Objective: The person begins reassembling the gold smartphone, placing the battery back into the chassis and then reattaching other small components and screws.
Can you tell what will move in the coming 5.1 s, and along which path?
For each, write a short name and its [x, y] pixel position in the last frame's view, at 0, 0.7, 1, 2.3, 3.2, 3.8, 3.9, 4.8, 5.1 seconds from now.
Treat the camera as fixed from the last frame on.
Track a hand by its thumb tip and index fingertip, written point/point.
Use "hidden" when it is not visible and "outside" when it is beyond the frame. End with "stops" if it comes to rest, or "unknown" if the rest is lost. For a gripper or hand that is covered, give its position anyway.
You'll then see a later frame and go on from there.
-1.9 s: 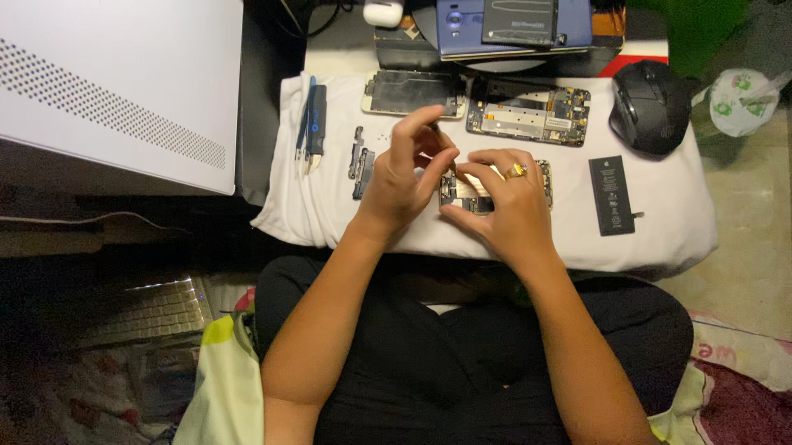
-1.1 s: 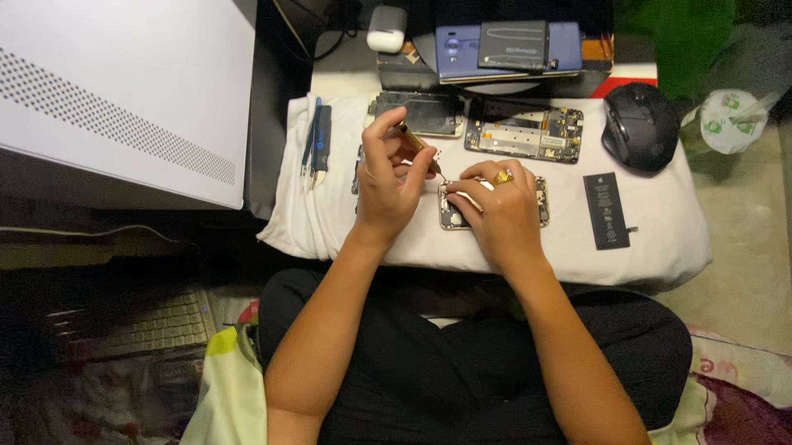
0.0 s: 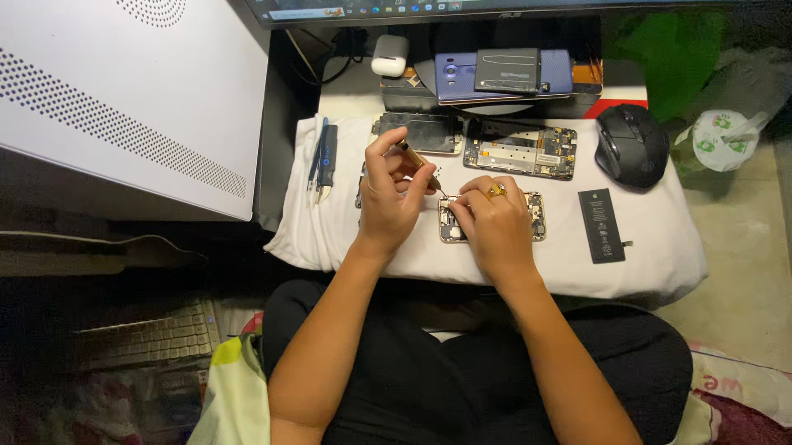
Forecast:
gold precision screwdriver: [420, 166] [413, 163] [410, 163] [435, 186] [431, 188] [430, 190] [430, 191] [433, 178] [440, 180]
left hand: [429, 166]/[402, 132] [422, 165]/[394, 131] [418, 164]/[391, 130] [441, 191]/[407, 160] [440, 195]/[403, 168] [437, 195]/[396, 172] [437, 195]/[396, 172] [439, 182]/[420, 147] [448, 182]/[437, 151]
right hand: [452, 201]/[461, 207] [481, 185]/[483, 213] [466, 202]/[475, 212] [480, 192]/[471, 205] [481, 191]/[471, 205] [484, 192]/[472, 203] [484, 193]/[472, 204] [451, 240]/[455, 198] [445, 241]/[452, 203]

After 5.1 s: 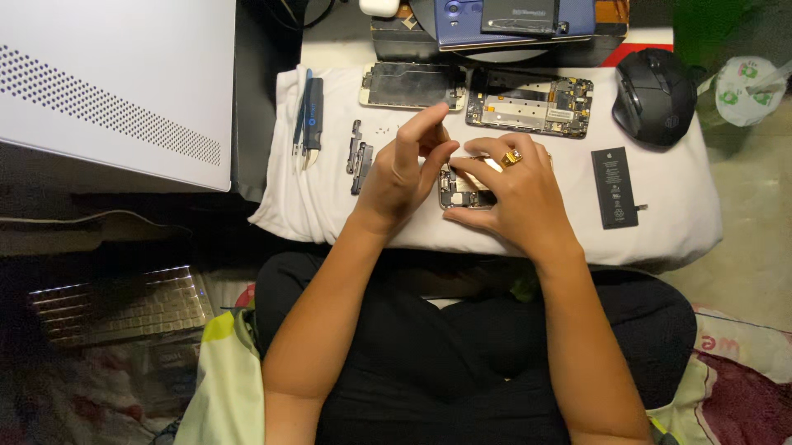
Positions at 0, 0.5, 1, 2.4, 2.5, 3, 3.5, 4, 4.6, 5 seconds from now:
left hand: [452, 142]/[440, 105] [459, 144]/[452, 107] [461, 146]/[456, 109] [464, 147]/[464, 112] [464, 147]/[462, 110] [460, 145]/[455, 110] [457, 142]/[452, 106] [462, 146]/[459, 111] [454, 142]/[437, 101] [446, 142]/[423, 101]
right hand: [447, 208]/[455, 165] [445, 209]/[458, 166] [446, 210]/[458, 167] [445, 210]/[458, 169] [445, 210]/[458, 169] [445, 210]/[457, 166] [446, 210]/[456, 166] [446, 209]/[458, 168] [454, 179]/[457, 165] [454, 170]/[458, 172]

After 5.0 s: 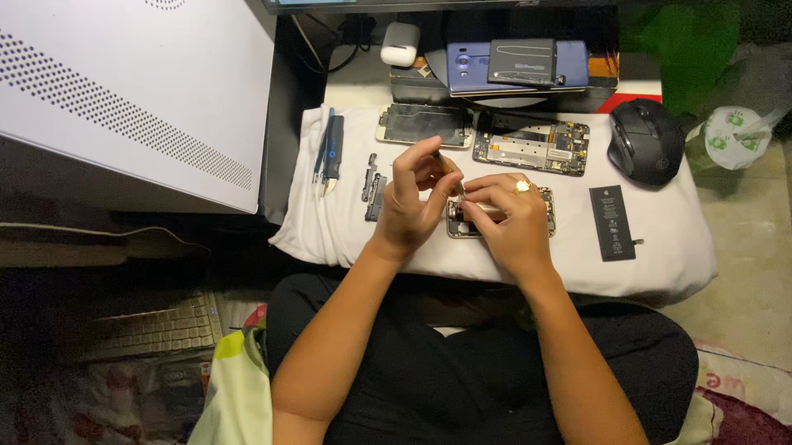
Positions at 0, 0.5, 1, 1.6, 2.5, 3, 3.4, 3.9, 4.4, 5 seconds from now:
left hand: [455, 176]/[435, 139] [457, 176]/[430, 142] [451, 173]/[426, 140] [454, 174]/[425, 138] [456, 178]/[429, 137] [457, 177]/[447, 138] [456, 175]/[448, 137] [457, 178]/[450, 139] [459, 182]/[460, 142] [468, 179]/[463, 141]
right hand: [461, 201]/[465, 203] [464, 200]/[469, 205] [463, 200]/[467, 203] [463, 200]/[467, 203] [455, 220]/[467, 180] [457, 240]/[472, 197] [461, 236]/[473, 191] [460, 236]/[474, 196] [461, 238]/[473, 197] [459, 230]/[471, 203]

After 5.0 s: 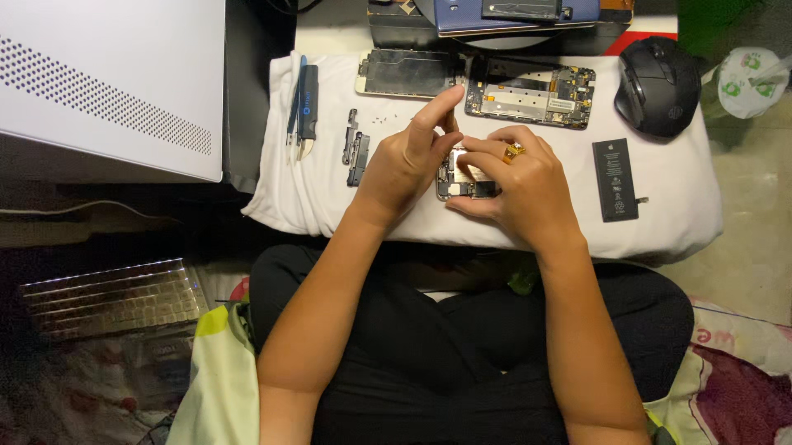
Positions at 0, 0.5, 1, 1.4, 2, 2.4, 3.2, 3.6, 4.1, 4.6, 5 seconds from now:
gold precision screwdriver: [450, 124] [449, 123] [451, 123] [441, 119] [425, 119] [431, 123] [430, 123] [425, 120] [399, 106] [413, 121] [434, 132]
left hand: [459, 136]/[454, 90] [457, 136]/[452, 89] [455, 135]/[457, 93] [450, 134]/[439, 81] [431, 120]/[396, 68] [436, 127]/[404, 75] [429, 128]/[404, 75] [431, 128]/[397, 77] [400, 108]/[364, 60] [425, 121]/[395, 69] [446, 136]/[427, 91]
right hand: [451, 193]/[463, 163] [450, 193]/[460, 164] [448, 200]/[463, 166] [447, 200]/[458, 156] [451, 162]/[460, 159] [453, 160]/[461, 166] [457, 155]/[462, 163] [450, 186]/[476, 126] [491, 209]/[448, 160] [507, 204]/[468, 175] [510, 198]/[470, 168]

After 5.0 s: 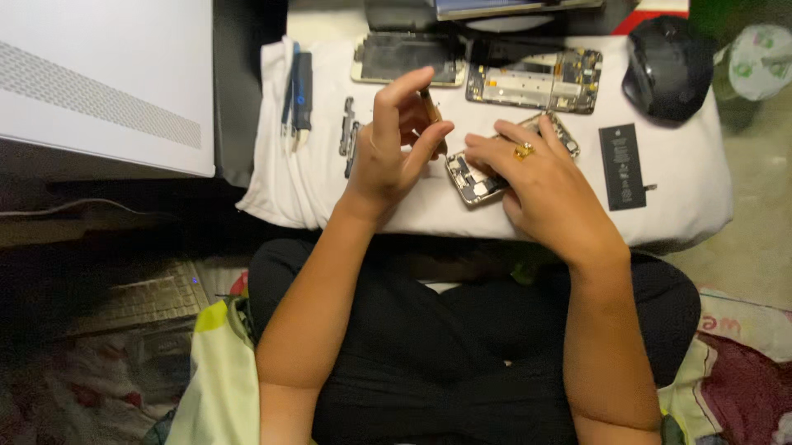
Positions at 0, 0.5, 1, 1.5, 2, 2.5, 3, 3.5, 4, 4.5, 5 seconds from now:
gold precision screwdriver: [434, 121] [447, 114] [450, 115] [455, 118] [465, 133] [455, 127] stops
left hand: [448, 125]/[427, 78] [458, 124]/[444, 76] [461, 125]/[446, 77] [463, 128]/[453, 80] [464, 140]/[474, 107] [463, 124]/[472, 98] [466, 118]/[469, 93] [462, 117]/[463, 100] [460, 117]/[465, 101] [462, 119]/[464, 106] [467, 125]/[465, 109]
right hand: [515, 188]/[472, 158] [512, 187]/[467, 158] [510, 185]/[467, 158] [513, 185]/[467, 157] [486, 206]/[468, 160] [458, 195]/[463, 153] [450, 192]/[464, 151] stops

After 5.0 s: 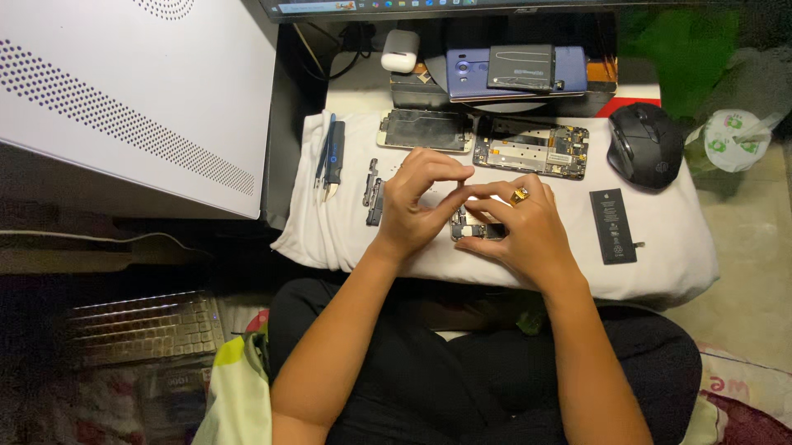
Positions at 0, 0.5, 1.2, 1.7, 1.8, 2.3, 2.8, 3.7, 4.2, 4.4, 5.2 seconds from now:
gold precision screwdriver: [460, 188] [461, 188] [463, 190] [463, 190] [463, 189] [464, 188] [419, 173] [403, 147] [398, 145] [398, 145] [406, 150]
left hand: [474, 186]/[472, 174] [472, 184]/[472, 173] [471, 183]/[473, 172] [472, 185]/[472, 174] [477, 189]/[476, 174] [473, 186]/[481, 165] [437, 169]/[435, 153] [413, 152]/[389, 113] [406, 146]/[376, 108] [407, 146]/[378, 108] [417, 153]/[393, 115]

